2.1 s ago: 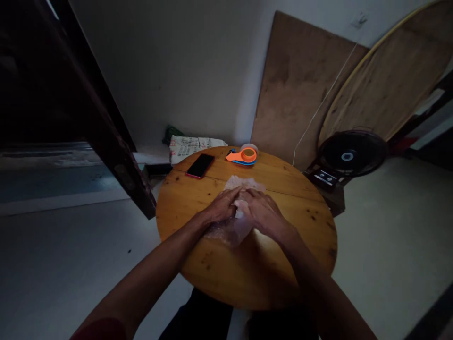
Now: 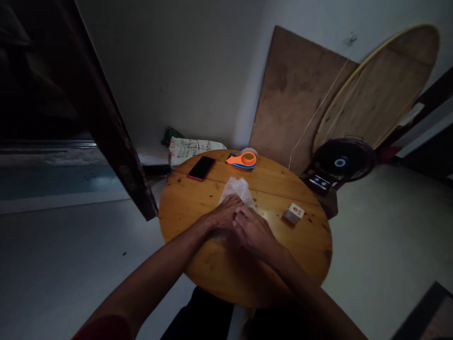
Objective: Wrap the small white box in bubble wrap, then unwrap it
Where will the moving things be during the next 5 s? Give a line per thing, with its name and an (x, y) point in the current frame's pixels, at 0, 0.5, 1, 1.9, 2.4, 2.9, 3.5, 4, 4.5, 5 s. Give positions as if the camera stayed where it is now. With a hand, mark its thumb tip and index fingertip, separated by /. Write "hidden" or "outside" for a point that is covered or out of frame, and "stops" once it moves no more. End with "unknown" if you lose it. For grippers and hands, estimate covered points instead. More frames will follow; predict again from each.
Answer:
small white box: (294, 213) (294, 213) (294, 213) (294, 213) (294, 213) (294, 213) (294, 213) (294, 213) (294, 213) (277, 213)
bubble wrap sheet: (236, 206) (240, 214) (243, 210) (242, 215) (239, 215) (240, 211) stops
left hand: (242, 223)/(243, 215) (246, 225)/(249, 204) (247, 231)/(249, 207) (247, 211)/(248, 193) (242, 206)/(245, 189) (238, 224)/(246, 198) (244, 226)/(251, 202) stops
right hand: (235, 223)/(233, 224) (263, 223)/(263, 217) (262, 199)/(264, 199) (260, 198)/(262, 197) (260, 198)/(262, 197) (262, 198)/(263, 197) (262, 198)/(264, 197) (265, 198)/(264, 196) (265, 196)/(264, 194) (272, 193)/(271, 187)

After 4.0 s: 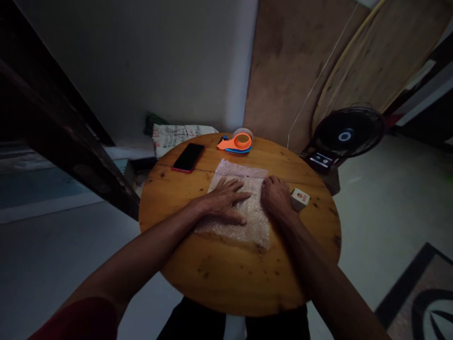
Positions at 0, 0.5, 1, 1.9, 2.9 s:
small white box: (299, 199) (299, 199) (281, 203) (222, 213) (237, 202)
left hand: (244, 224)/(251, 195) (244, 223)/(252, 195) (244, 224)/(251, 195) (240, 224)/(250, 191) (223, 207)/(236, 189)
right hand: (266, 185)/(265, 183) (265, 183)/(264, 181) (273, 180)/(272, 173) (234, 215)/(225, 198) (238, 211)/(238, 190)

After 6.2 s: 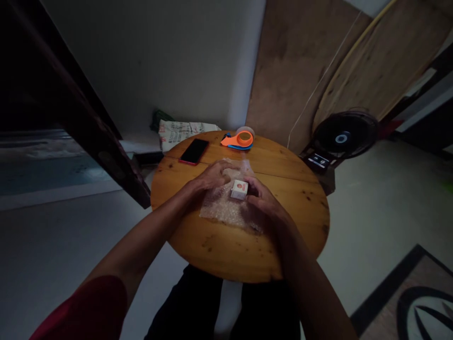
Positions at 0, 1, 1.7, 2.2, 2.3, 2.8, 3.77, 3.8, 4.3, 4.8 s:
small white box: (239, 190) (251, 192) (247, 192) stops
bubble wrap sheet: (233, 196) (241, 185) (242, 184) (241, 183) (240, 184) (241, 184) (238, 181) stops
left hand: (226, 177)/(237, 169) (234, 199)/(234, 202) (239, 186)/(237, 184) (241, 184)/(236, 185) (240, 185)/(236, 185) (241, 185)/(235, 185) (242, 185)/(237, 184) (242, 185)/(237, 183) (229, 183)/(231, 174) (226, 186)/(217, 179)
right hand: (244, 198)/(241, 179) (260, 177)/(253, 177) (253, 187)/(254, 187) (252, 185)/(252, 186) (252, 185)/(253, 186) (252, 188)/(253, 188) (241, 192)/(239, 191) stops

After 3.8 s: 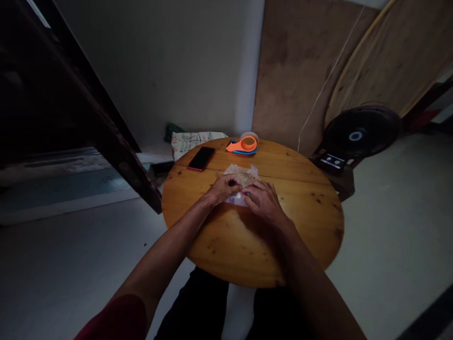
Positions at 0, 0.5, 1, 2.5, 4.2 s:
bubble wrap sheet: (241, 185) (239, 186) (238, 184) (247, 184) (250, 189)
left hand: (245, 189)/(241, 187) (232, 187)/(234, 179) (229, 191)/(222, 184) (242, 192)/(240, 194) (243, 198)/(249, 197)

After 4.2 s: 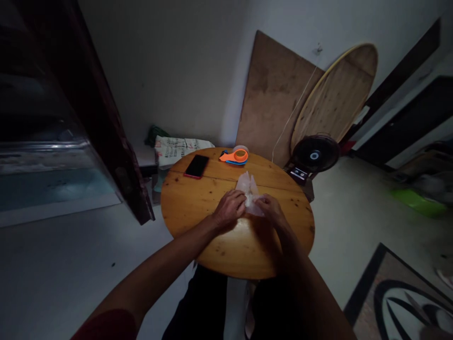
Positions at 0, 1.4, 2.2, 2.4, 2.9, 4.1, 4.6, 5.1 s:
left hand: (243, 204)/(248, 202) (244, 204)/(247, 206) (246, 198)/(239, 201) (243, 200)/(239, 201) (242, 202)/(241, 202) (242, 203)/(248, 200) (242, 202)/(248, 198) (243, 202)/(237, 183)

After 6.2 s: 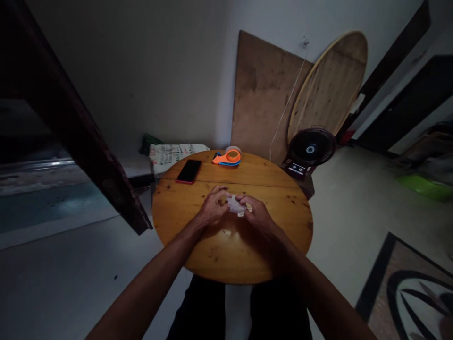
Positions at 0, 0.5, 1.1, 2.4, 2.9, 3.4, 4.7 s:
left hand: (228, 204)/(231, 199) (231, 212)/(230, 205) (240, 208)/(239, 200) (239, 204)/(239, 205) (238, 199)/(238, 203) (235, 200)/(236, 198) (235, 201)/(234, 194)

